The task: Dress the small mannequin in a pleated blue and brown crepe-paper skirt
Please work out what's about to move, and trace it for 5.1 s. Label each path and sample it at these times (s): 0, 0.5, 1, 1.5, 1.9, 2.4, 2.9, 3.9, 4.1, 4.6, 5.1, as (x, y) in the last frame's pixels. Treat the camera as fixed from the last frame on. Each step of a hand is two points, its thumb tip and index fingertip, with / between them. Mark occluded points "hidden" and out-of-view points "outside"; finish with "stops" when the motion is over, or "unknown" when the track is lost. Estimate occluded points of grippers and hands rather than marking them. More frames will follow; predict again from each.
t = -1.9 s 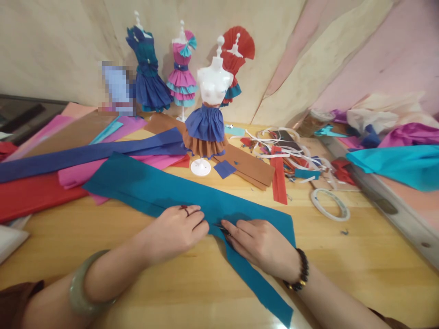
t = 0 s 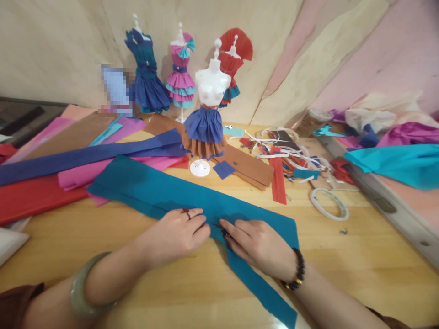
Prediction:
teal crepe-paper sheet: (198, 201) (198, 202) (198, 201) (198, 202) (199, 202) (200, 202) (203, 200) (206, 202) stops
right hand: (227, 236)/(219, 224) (227, 236)/(220, 223) (226, 236)/(218, 224) (226, 237)/(218, 225) (225, 236)/(218, 225) (227, 235)/(216, 225) (229, 236)/(220, 225) (233, 236)/(222, 223) (233, 236)/(223, 224) (236, 236)/(223, 223) (237, 237)/(223, 224)

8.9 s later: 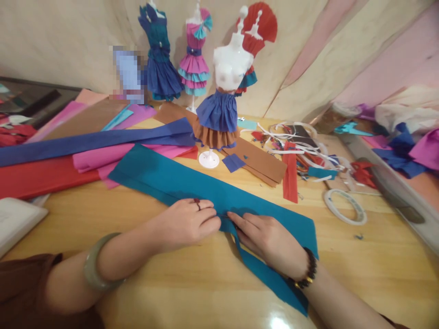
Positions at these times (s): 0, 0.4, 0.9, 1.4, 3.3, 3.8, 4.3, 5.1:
teal crepe-paper sheet: (216, 196) (217, 195) (217, 196) (217, 196) (218, 197) (217, 196) (218, 197) (231, 196)
small dark scissors: (232, 222) (234, 221) (233, 222) (234, 221) (231, 222) (230, 222) (231, 223) (248, 224)

